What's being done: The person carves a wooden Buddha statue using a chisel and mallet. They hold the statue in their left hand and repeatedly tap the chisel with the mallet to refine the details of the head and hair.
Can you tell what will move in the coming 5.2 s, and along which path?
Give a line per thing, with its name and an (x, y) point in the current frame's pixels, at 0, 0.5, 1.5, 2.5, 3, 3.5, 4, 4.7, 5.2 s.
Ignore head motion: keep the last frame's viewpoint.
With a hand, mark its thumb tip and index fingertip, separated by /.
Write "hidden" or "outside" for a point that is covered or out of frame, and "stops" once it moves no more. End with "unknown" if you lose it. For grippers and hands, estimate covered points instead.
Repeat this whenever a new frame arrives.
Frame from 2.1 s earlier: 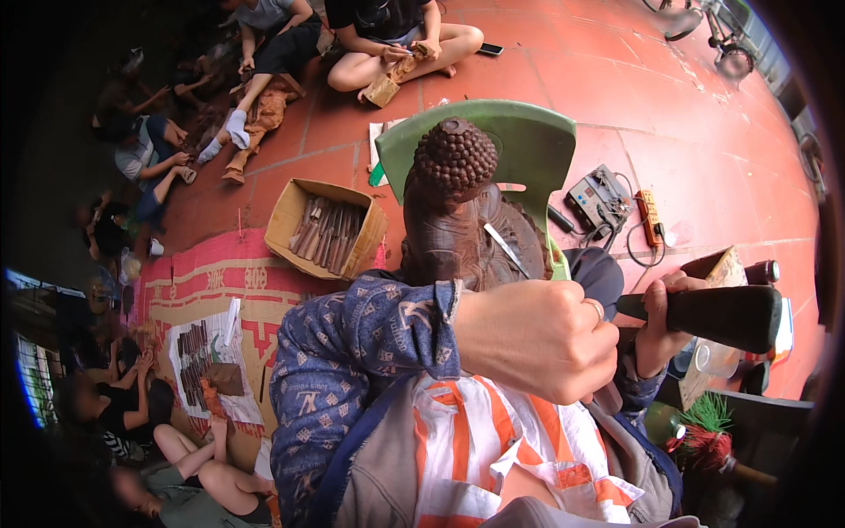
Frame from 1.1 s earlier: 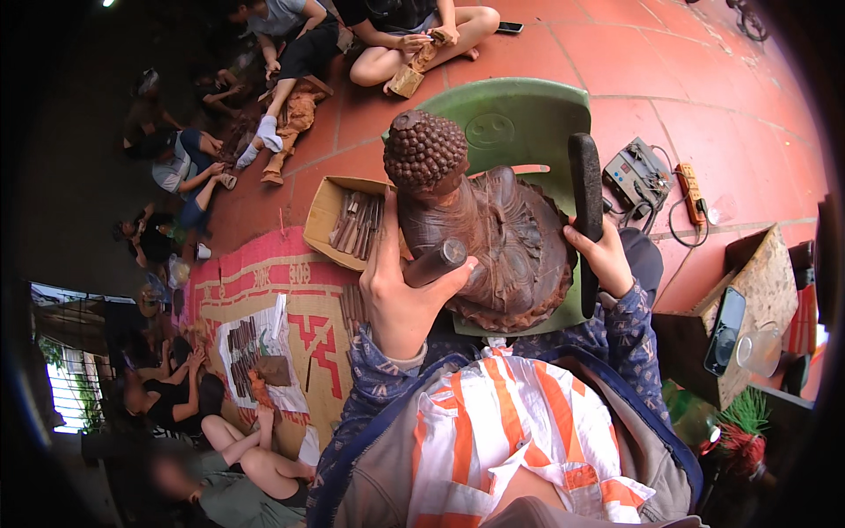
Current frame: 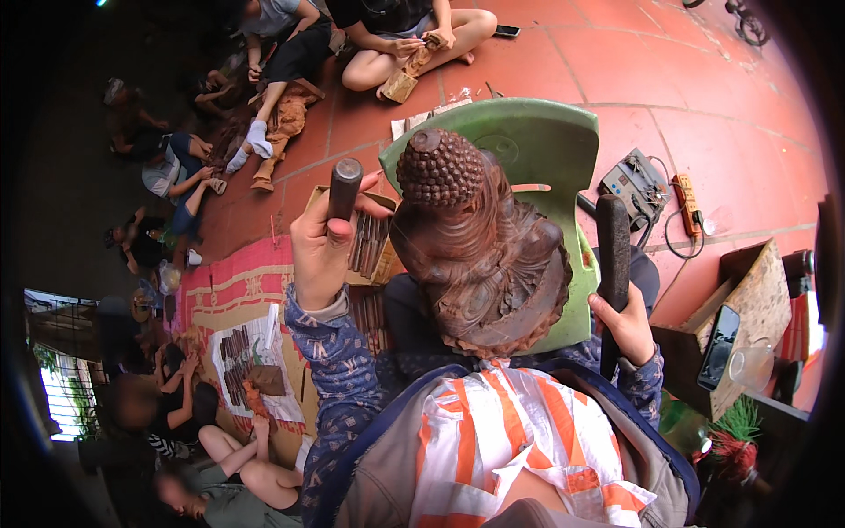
wooden Buddha statue: (469, 244) (426, 214) (474, 247) (434, 197) stops
wood-handled chisel: (342, 198) (640, 252) (423, 252) (517, 291) (708, 184) (696, 119) (712, 136) (702, 81) (702, 34)
dark flat wooden mallet: (613, 271) (685, 197) (584, 200) (675, 260) (734, 220) (711, 184) (723, 187) (735, 168) (773, 134)
left hand: (360, 232)/(368, 176) (603, 263)/(624, 211) (437, 249)/(408, 211) (573, 406)/(612, 407) (696, 208)/(689, 173) (692, 142)/(654, 119) (702, 163)/(667, 132) (706, 112)/(659, 82) (717, 47)/outside
right hand: (589, 301)/(598, 282) (646, 242)/(644, 216) (562, 233)/(567, 225) (616, 305)/(633, 281) (696, 228)/(698, 205) (671, 202)/(677, 187) (679, 202)/(686, 192) (692, 183)/(697, 162) (729, 153)/(732, 122)

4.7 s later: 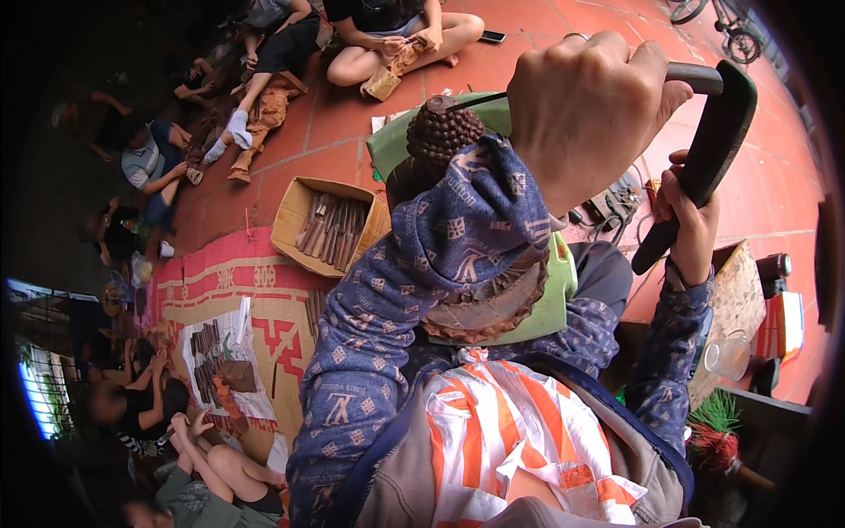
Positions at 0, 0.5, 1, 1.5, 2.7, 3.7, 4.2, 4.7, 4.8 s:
wood-handled chisel: (676, 77) (677, 35) outside (717, 116) (731, 229) (692, 209) (713, 203) (731, 178) (740, 172)
dark flat wooden mallet: (706, 161) (744, 129) (757, 105) (749, 159) (787, 215) (708, 250) (712, 249) (752, 249) (759, 236)
left hand: (679, 103)/(637, 77) (689, 45)/(647, 1) (692, 38)/outside (705, 150)/(668, 112) (704, 246)/(696, 192) (667, 231)/(657, 183) (685, 224)/(663, 174) (712, 209)/(676, 151) (719, 206)/(678, 143)
right hand: (665, 174)/(670, 156) (701, 145)/(704, 119) (723, 122)/(722, 94) (701, 176)/(707, 154) (710, 208)/(729, 179) (649, 238)/(661, 226) (658, 236)/(673, 224) (694, 228)/(716, 209) (705, 224)/(726, 203)

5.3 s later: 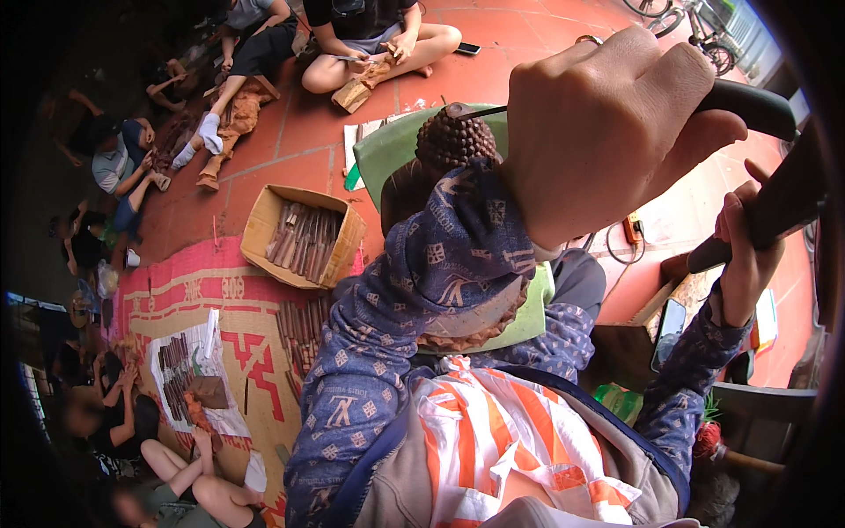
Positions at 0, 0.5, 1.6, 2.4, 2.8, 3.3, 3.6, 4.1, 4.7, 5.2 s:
wood-handled chisel: (726, 100) (766, 227) (706, 61) (740, 109) (719, 77) (711, 37) outside (751, 163) (683, 228) (706, 238)
dark flat wooden mallet: (772, 205) (795, 190) (778, 205) (775, 213) (768, 173) (778, 145) (791, 130) hidden (685, 252) (734, 232)
left hand: (735, 147)/(687, 93) (721, 243)/(726, 176) (720, 110)/(668, 88) (748, 142)/(686, 100) (724, 95)/(671, 78) (727, 65)/(669, 47) (712, 13)/(657, 10) (712, 185)/(704, 128) (657, 239)/(646, 201) (681, 263)/(667, 205)
right hand: (725, 198)/(732, 192) (734, 220)/(750, 187) (726, 196)/(731, 193) (721, 204)/(728, 196) (719, 183)/(729, 154) (734, 166)/(745, 147) (751, 150)/(754, 118) (765, 178)/(773, 165) (636, 244)/(645, 233) (650, 244)/(661, 232)

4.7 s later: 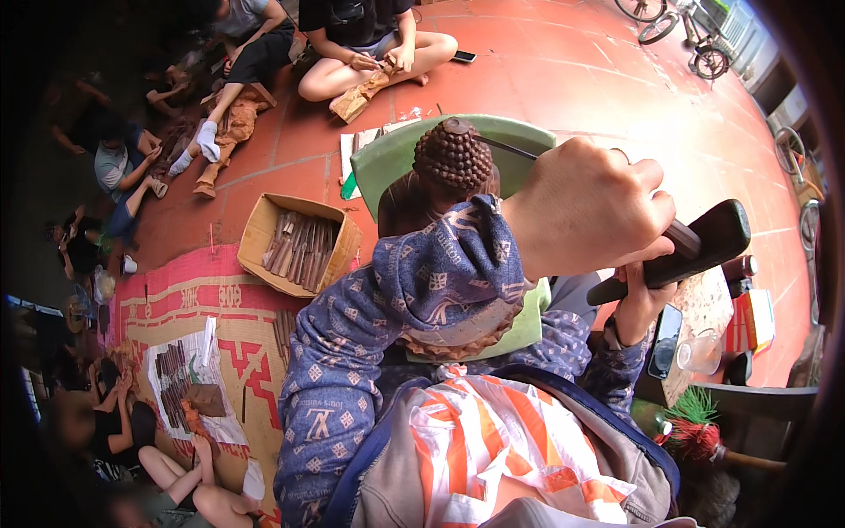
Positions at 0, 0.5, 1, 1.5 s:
wood-handled chisel: (676, 235) (699, 245) (680, 174) (684, 199)
dark flat wooden mallet: (680, 257) (728, 236) (674, 226) (681, 251)
left hand: (650, 246)/(639, 210) (675, 271)/(660, 214) (667, 199)/(649, 164) (660, 221)/(654, 182)
right hand: (630, 251)/(639, 240) (644, 250)/(655, 238) (631, 231)/(642, 212) (634, 245)/(650, 223)

